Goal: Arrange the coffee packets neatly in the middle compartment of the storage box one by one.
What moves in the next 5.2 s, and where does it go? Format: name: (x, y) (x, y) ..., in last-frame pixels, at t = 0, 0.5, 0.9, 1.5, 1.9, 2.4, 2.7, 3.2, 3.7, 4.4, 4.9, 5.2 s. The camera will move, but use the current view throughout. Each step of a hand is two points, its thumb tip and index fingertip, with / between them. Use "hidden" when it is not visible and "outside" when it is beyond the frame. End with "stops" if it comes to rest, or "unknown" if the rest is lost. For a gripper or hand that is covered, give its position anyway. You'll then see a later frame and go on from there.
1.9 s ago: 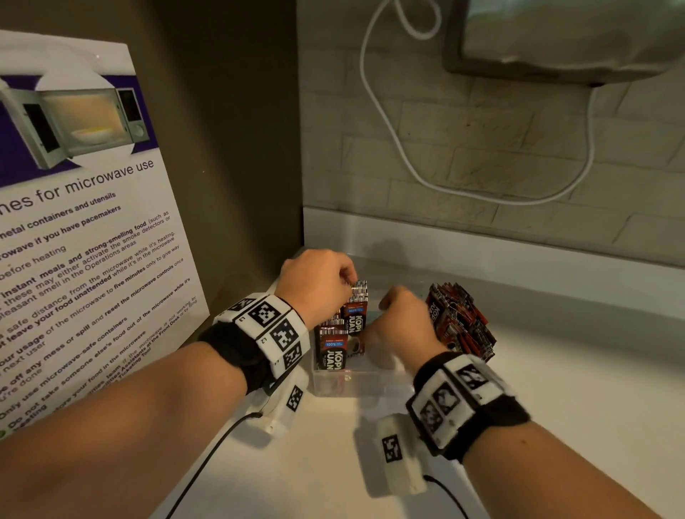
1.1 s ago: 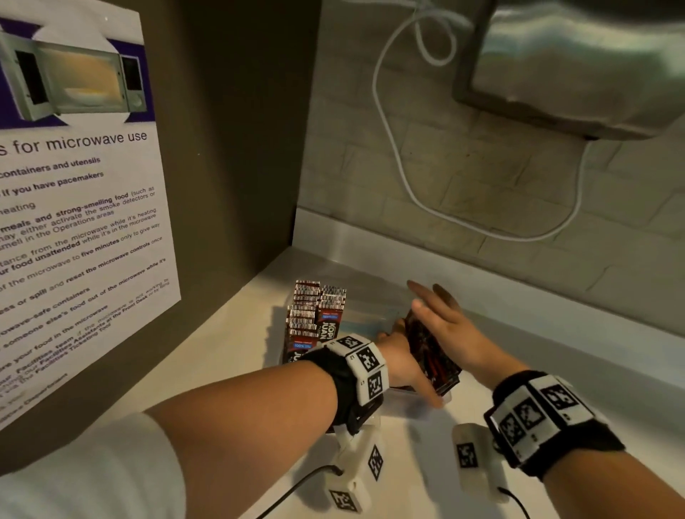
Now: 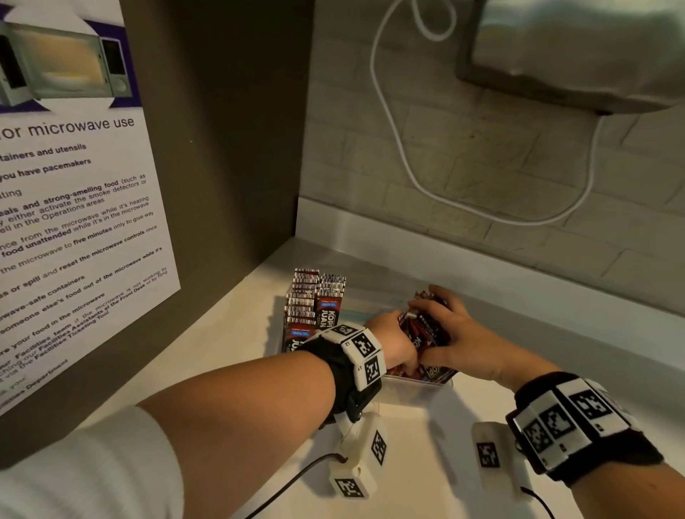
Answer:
bunch of red coffee packets: (417, 330) (417, 326) (407, 326) (401, 320) (398, 323) (396, 321) (397, 303) (399, 273) (365, 266) (364, 279) (339, 278) (334, 275)
left hand: (415, 371)/(412, 332) (405, 350)/(413, 335) (406, 345)/(410, 329) (400, 330)/(403, 319) (398, 335)/(397, 328) (401, 332)/(394, 324) (405, 317)/(407, 302) (424, 304)/(428, 269) (395, 265)/(395, 266) (385, 261)/(385, 257) (361, 270)/(379, 277) (359, 275)/(367, 270)
right hand: (414, 356)/(406, 300) (415, 345)/(408, 301) (417, 347)/(411, 298) (422, 349)/(424, 287) (421, 345)/(432, 282) (422, 333)/(434, 282) (419, 302)/(433, 299) (407, 261)/(426, 264) (355, 318)/(365, 258) (350, 287)/(354, 272) (325, 298)/(366, 280) (331, 297)/(362, 281)

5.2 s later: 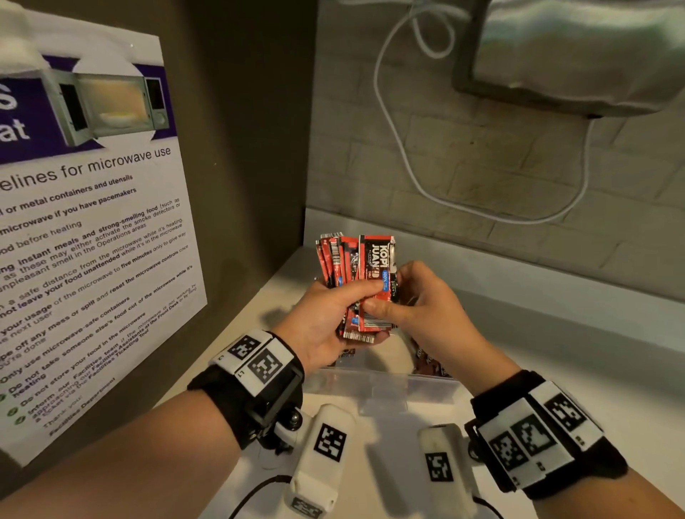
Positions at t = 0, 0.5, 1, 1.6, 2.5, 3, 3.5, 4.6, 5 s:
bunch of red coffee packets: (360, 282) (344, 281) (341, 274) (316, 241) (277, 259) (291, 263) (300, 261) (300, 256) (285, 260)
Kopi Juan coffee packet: (376, 278) (394, 270) (384, 278) (380, 270) (350, 323) (347, 326) (346, 328) (346, 328) hidden
Kopi Juan coffee packet: hidden hidden hidden hidden hidden hidden (317, 265) (406, 262) (348, 332)
left hand: (384, 281)/(389, 275) (377, 277)/(378, 276) (387, 286)/(383, 274) (355, 254)/(342, 237) (293, 243)/(294, 245) (311, 250)/(310, 254) (324, 259)/(322, 259) (337, 266)/(324, 257) (320, 265)/(311, 261)
right hand: (360, 304)/(385, 286) (378, 289)/(383, 277) (397, 286)/(379, 243) (397, 271)/(403, 268) (355, 332)/(361, 324) (355, 336)/(362, 328) (381, 292)/(388, 291) (401, 272)/(398, 265) (350, 344)/(361, 334)

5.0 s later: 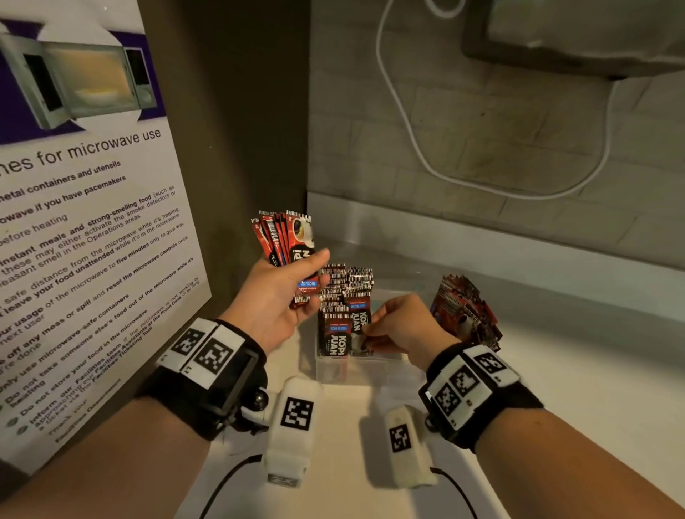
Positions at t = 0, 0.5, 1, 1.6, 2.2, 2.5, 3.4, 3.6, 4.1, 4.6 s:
bunch of red coffee packets: (291, 248) (295, 254) (308, 254) (318, 248) (322, 231) (286, 249) (284, 272) (288, 268) (326, 267) (293, 249)
Kopi Juan coffee packet: hidden hidden (325, 257) (384, 251) (385, 283) (369, 327) (361, 328) (363, 326) (365, 332) (365, 332)
Kopi Juan coffee packet: hidden hidden hidden hidden hidden hidden (298, 277) (302, 273) (363, 293) (371, 273)
left hand: (329, 252)/(318, 248) (319, 256)/(320, 254) (332, 259)/(330, 250) (360, 260)/(348, 252) (356, 240)/(340, 231) (310, 234)/(314, 250) (300, 271)/(305, 272) (305, 266)/(307, 265) (364, 282)/(354, 269) (340, 260)/(324, 247)
right hand: (362, 332)/(373, 321) (360, 331)/(373, 320) (370, 308)/(386, 300) (398, 244)/(409, 241) (390, 289)/(400, 285) (372, 337)/(380, 329) (368, 340)/(379, 323) (369, 334)/(383, 318) (375, 260)/(377, 250) (398, 301)/(396, 295)

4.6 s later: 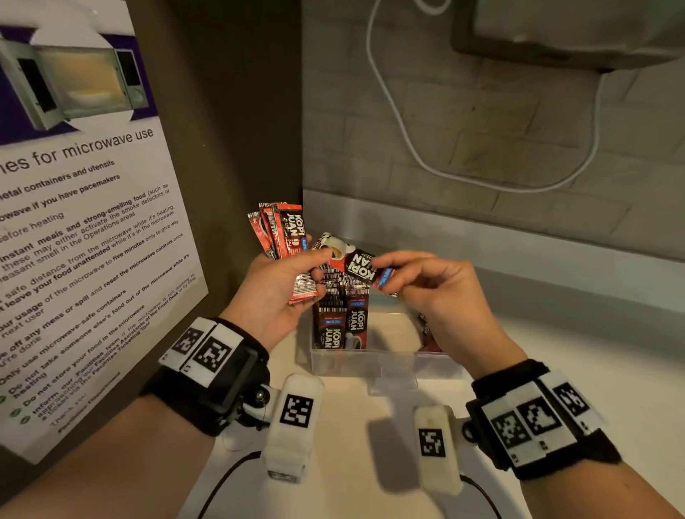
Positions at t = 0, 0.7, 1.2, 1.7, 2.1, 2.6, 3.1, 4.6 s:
bunch of red coffee packets: (286, 244) (315, 253) (273, 256) (282, 264) (291, 266) (317, 267) (330, 272) (291, 258)
Kopi Juan coffee packet: (359, 265) (392, 262) (372, 314) (362, 321) (358, 320) (356, 330) (356, 330) hidden
Kopi Juan coffee packet: hidden hidden hidden hidden (302, 274) (345, 289) (377, 281) (358, 324)
Kopi Juan coffee packet: hidden hidden hidden hidden hidden hidden (333, 276) (300, 262)
left hand: (332, 254)/(316, 242) (360, 269)/(351, 256) (284, 241)/(296, 249) (295, 251)/(306, 264) (306, 254)/(313, 266) (356, 275)/(348, 270) (370, 285)/(365, 274) (303, 250)/(312, 255)
right hand: (389, 293)/(386, 287) (375, 278)/(376, 262) (376, 329)/(385, 321) (357, 336)/(370, 333) (354, 333)/(373, 333) (360, 257)/(364, 263) (385, 265)/(385, 256) (362, 332)/(372, 324)

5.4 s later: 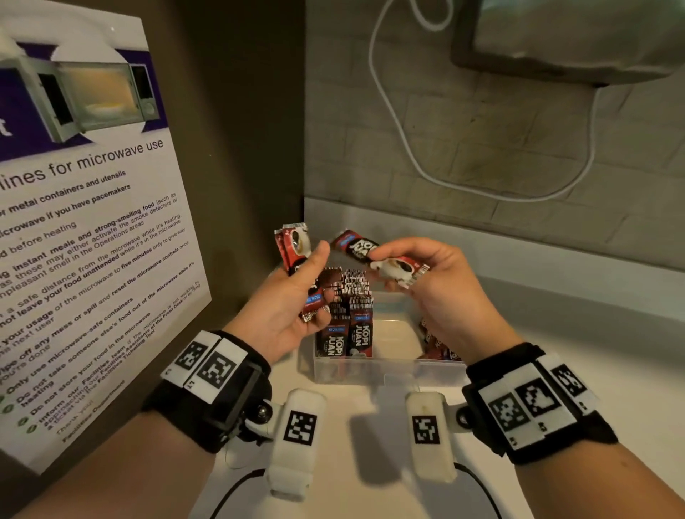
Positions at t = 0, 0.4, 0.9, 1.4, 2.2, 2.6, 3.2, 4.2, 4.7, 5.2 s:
bunch of red coffee packets: (299, 268) (272, 243) (292, 263) (300, 272) (300, 253) (294, 248) (362, 263) (352, 241) (351, 290) hidden
Kopi Juan coffee packet: (377, 258) (356, 269) (384, 301) (363, 334) (364, 337) (364, 337) hidden hidden hidden hidden
Kopi Juan coffee packet: hidden hidden hidden (307, 274) (362, 271) (387, 291) (364, 334) stops
Kopi Juan coffee packet: hidden hidden hidden hidden hidden hidden hidden hidden (355, 258) (379, 271)
left hand: (332, 244)/(331, 258) (323, 243)/(302, 235) (318, 249)/(319, 257) (302, 241)/(315, 256) (343, 269)/(331, 252) (327, 251)/(321, 259) (358, 302)/(353, 279) (370, 266)/(347, 261) (380, 271)/(380, 276) (363, 259)/(358, 255)
right hand: (377, 279)/(372, 260) (390, 286)/(373, 254) (391, 304)/(392, 304) (371, 346)/(379, 340) (389, 275)/(397, 276) (388, 312)/(394, 308) (362, 352)/(372, 345) (352, 356)/(360, 336) (389, 246)/(386, 254) (403, 293)/(412, 291)

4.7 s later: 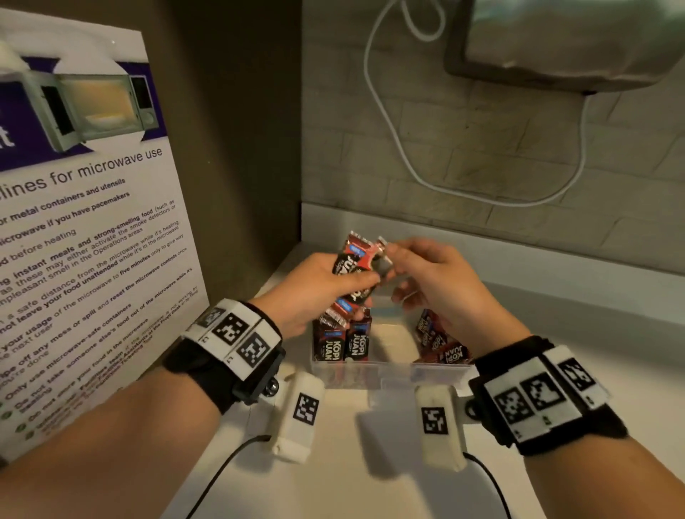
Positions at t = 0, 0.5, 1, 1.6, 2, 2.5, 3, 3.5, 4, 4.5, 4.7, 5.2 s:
Kopi Juan coffee packet: (351, 263) (375, 276) (403, 288) (380, 299) (376, 297) (375, 297) (375, 297) (375, 297) hidden hidden hidden hidden
Kopi Juan coffee packet: hidden (319, 261) (308, 259) (297, 292) (300, 296) (319, 292) (348, 269) (395, 293) (382, 302) (376, 297) stops
left hand: (376, 276)/(376, 281) (359, 264)/(354, 260) (314, 241)/(323, 248) (304, 276)/(309, 276) (308, 276)/(315, 279) (330, 287)/(336, 280) (356, 264)/(362, 259) (333, 367)/(340, 313) (327, 370)/(341, 313) (326, 370)/(340, 311) (333, 359)/(323, 302) (484, 360)/(423, 280)
right hand: (385, 251)/(382, 259) (399, 297)/(408, 295) (411, 290)/(403, 286) (379, 303)/(385, 305) (377, 294)/(380, 308) (390, 258)/(387, 276) (353, 280)/(354, 279) (402, 305)/(400, 301) (384, 319)/(383, 317) (373, 312)/(379, 315) (375, 309)/(388, 311) (475, 244)/(477, 256)

